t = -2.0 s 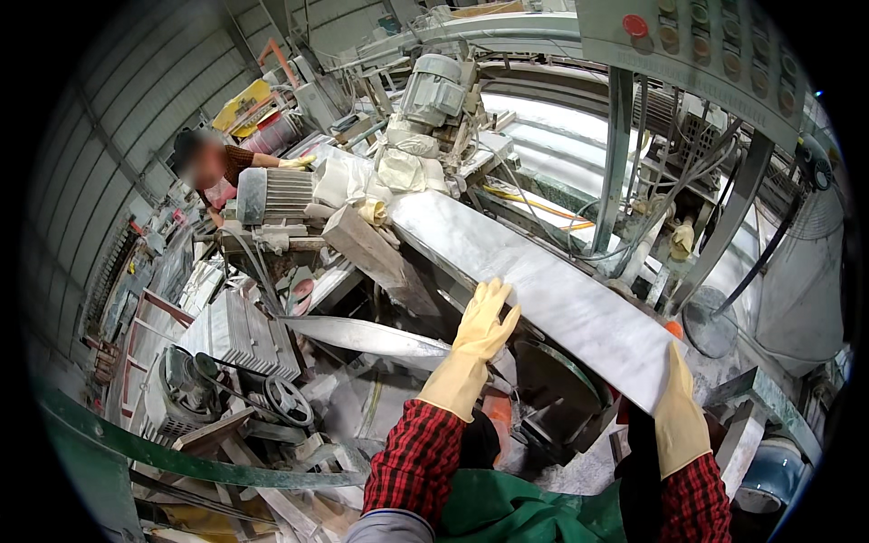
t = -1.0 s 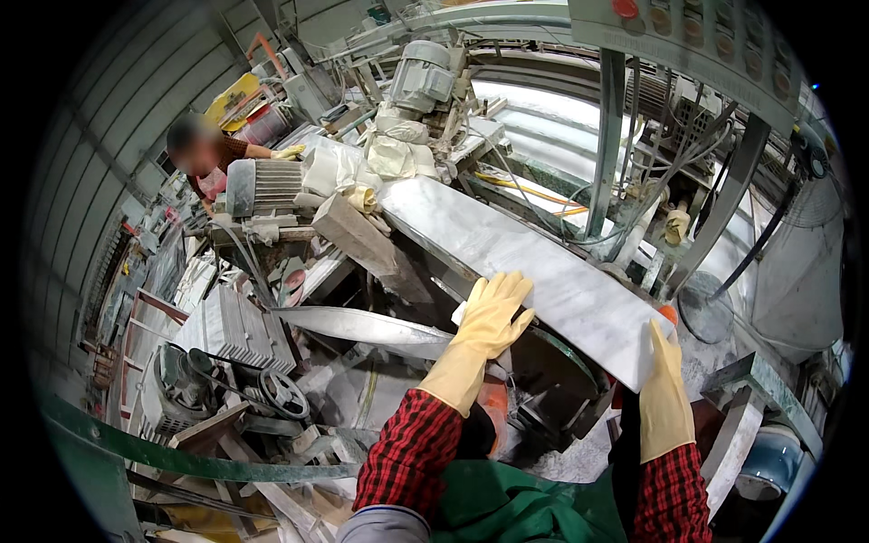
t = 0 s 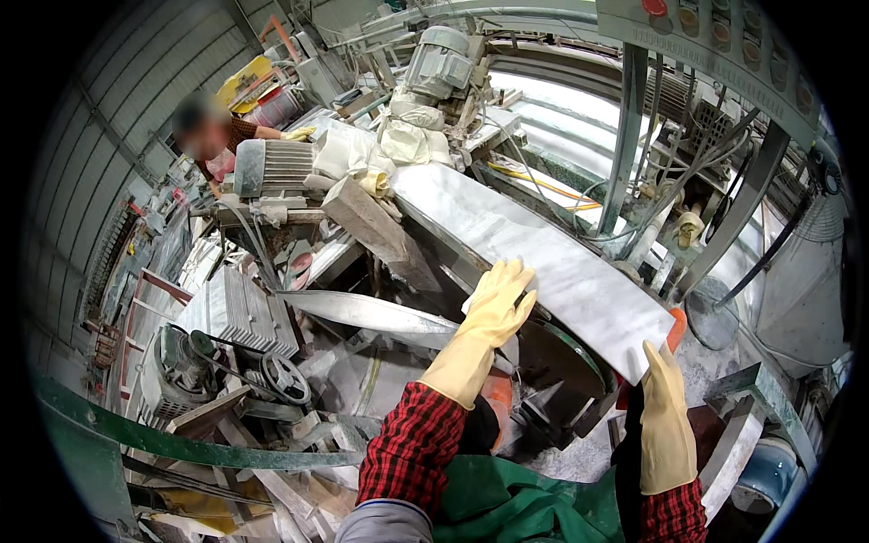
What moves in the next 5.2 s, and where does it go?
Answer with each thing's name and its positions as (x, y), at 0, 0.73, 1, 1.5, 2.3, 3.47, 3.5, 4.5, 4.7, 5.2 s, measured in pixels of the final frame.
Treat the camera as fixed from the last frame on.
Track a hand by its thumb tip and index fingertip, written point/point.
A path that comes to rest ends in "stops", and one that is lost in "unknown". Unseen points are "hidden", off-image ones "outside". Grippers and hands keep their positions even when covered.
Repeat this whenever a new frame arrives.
long white marble slab: (546, 261) (537, 254) (535, 254) (530, 252) (526, 248) (512, 241) (510, 242) (497, 236) (494, 234) (489, 231)
left hand: (530, 296)/(528, 272) (527, 296)/(526, 273) (527, 296)/(526, 273) (526, 296)/(525, 273) (527, 297)/(525, 277) (564, 318)/(566, 287) (568, 319)/(570, 287) (588, 319)/(585, 286) (592, 317)/(592, 289) (596, 317)/(604, 298)
right hand: (649, 343)/(649, 328) (645, 346)/(642, 336) (642, 347)/(641, 332) (638, 351)/(641, 330) (628, 354)/(635, 333) (640, 349)/(622, 339) (640, 350)/(623, 340) (624, 356)/(627, 339) stops

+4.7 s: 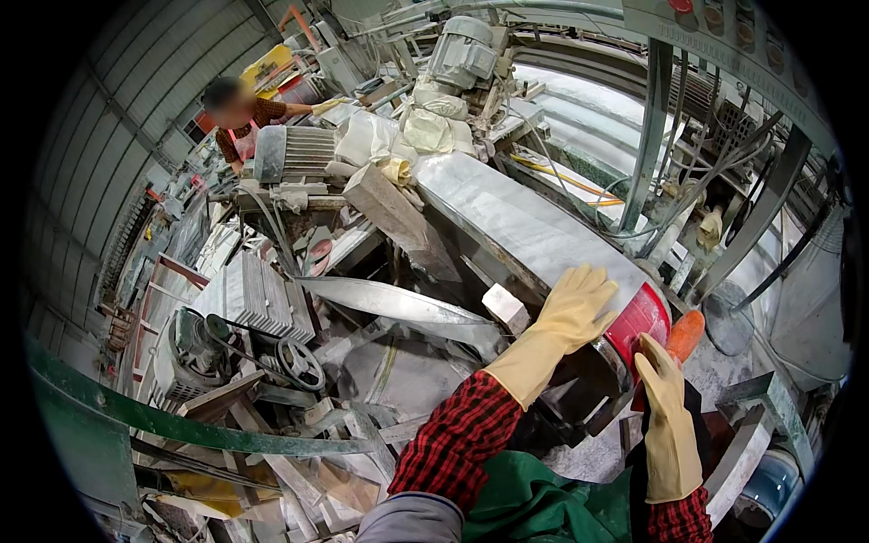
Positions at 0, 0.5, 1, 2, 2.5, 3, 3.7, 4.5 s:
long white marble slab: (517, 225) (513, 223) (516, 219) (509, 213) (504, 208) (499, 206) (492, 205) (490, 202)
left hand: (613, 314)/(613, 286) (616, 314)/(625, 296) (606, 304)/(616, 282) (594, 295)/(600, 269) (587, 292)/(591, 264) (581, 285)/(579, 258) (597, 302)/(597, 278) (585, 301)/(585, 279)
right hand: (641, 354)/(644, 335) (637, 356)/(643, 337) (637, 359)/(644, 338) (636, 361)/(643, 340) (637, 361)/(644, 340) (637, 361)/(645, 339) (746, 353)/(748, 333) (757, 535)/(759, 531)

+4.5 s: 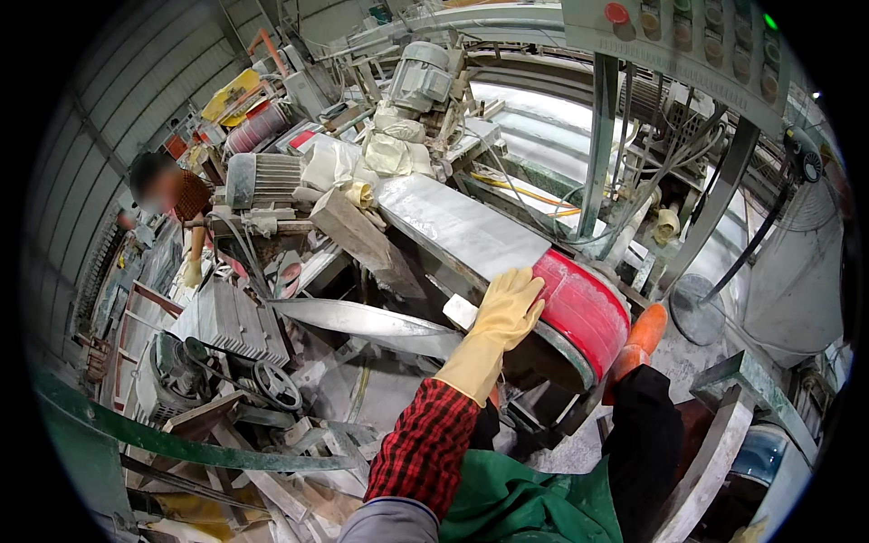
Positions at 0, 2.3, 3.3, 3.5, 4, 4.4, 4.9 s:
long white marble slab: (443, 217) (416, 203) stops

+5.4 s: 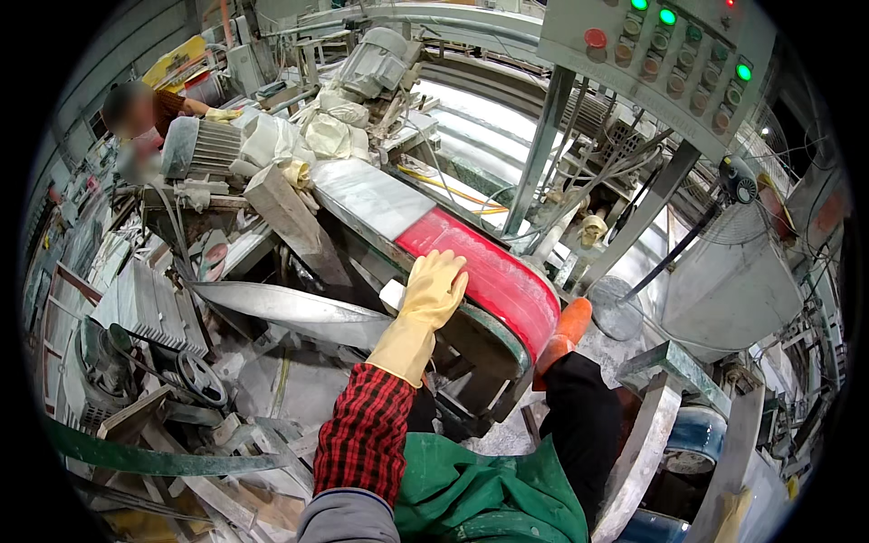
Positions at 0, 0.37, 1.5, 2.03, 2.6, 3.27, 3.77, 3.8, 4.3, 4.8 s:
long white marble slab: (733, 464) (704, 343) (474, 257) (505, 269) (499, 265) (474, 262) (461, 252) (461, 251) (463, 251) (445, 243)
left hand: (466, 277)/(464, 260) (554, 319)/(550, 294) (425, 247)/(448, 240) (465, 254)/(490, 254) (452, 252)/(471, 252) (437, 273)/(432, 272) (421, 273)/(413, 269) (421, 274)/(413, 270) (436, 279)/(425, 270) (425, 284)/(420, 277)
right hand: (731, 493)/(735, 490) (720, 392)/(724, 375) (614, 288)/(612, 280) (614, 306)/(603, 308) (599, 305)/(591, 303) (571, 303)/(574, 293) (563, 298)/(566, 294) (562, 297)/(564, 293) (568, 293)/(577, 283) (537, 292)/(538, 273)

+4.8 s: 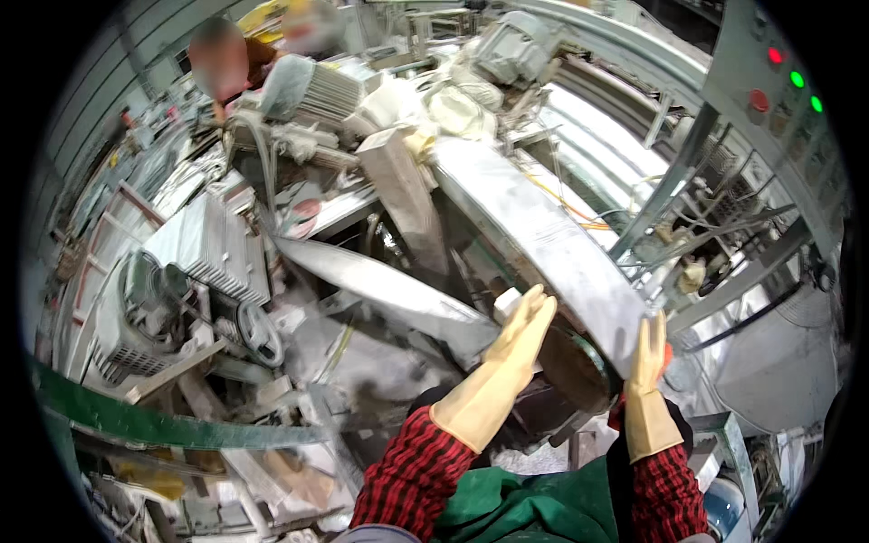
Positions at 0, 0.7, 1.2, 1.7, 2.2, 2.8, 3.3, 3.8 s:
long white marble slab: (570, 261) (552, 234) (551, 244) (543, 234) (556, 244) (585, 255) (570, 242) (552, 224)
left hand: (548, 301)/(538, 290) (553, 299)/(551, 284) (596, 323)/(592, 310) (590, 318)/(593, 309) (581, 310)/(588, 303) (594, 316)/(598, 301) (564, 286)/(551, 257) (545, 278)/(539, 251)
right hand: (640, 332)/(647, 314) (651, 318)/(654, 298) (637, 305)/(640, 285) (632, 303)/(632, 284) (630, 307)/(628, 277) (745, 422)/(754, 411) outside outside

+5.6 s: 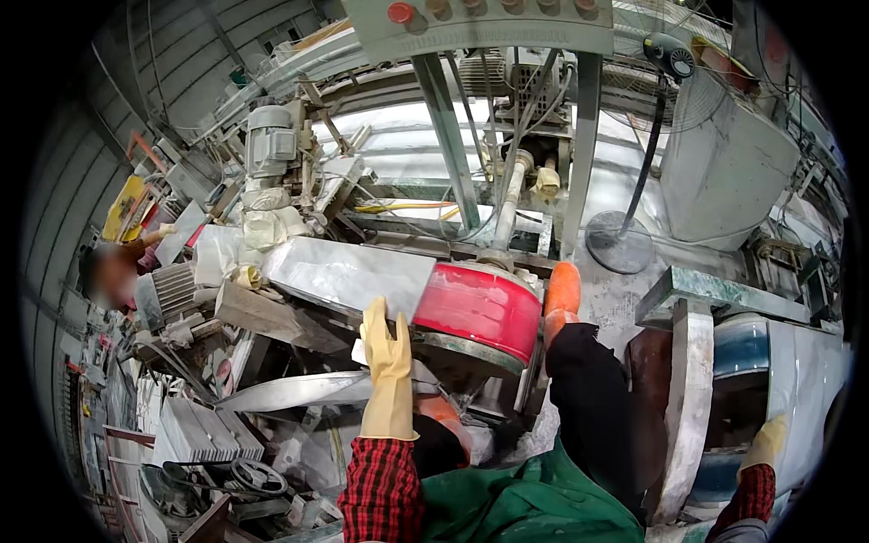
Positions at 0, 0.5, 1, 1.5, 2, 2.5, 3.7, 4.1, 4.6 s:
long white marble slab: (346, 277) (346, 271) (340, 265) (343, 263) (377, 259) (385, 254) (362, 279) stops
long white marble slab: (783, 400) (781, 401) (777, 397) (775, 398) (776, 375) (779, 365) (762, 414) stops
left hand: (401, 318)/(382, 300) (409, 299)/(401, 284) (404, 269)/(390, 257) (385, 309)/(370, 292) (434, 314)/(428, 287) (442, 304)/(436, 274) (427, 303)/(419, 280) (430, 300)/(424, 279) (441, 304)/(446, 284)
right hand: (779, 420)/(782, 418) (777, 424)/(781, 423) (762, 433)/(779, 424) (746, 437)/(767, 428) (775, 337)/(776, 328) (759, 333)/(758, 326) (737, 509)/(742, 510) (707, 518)/(718, 516) (726, 515)/(737, 509)

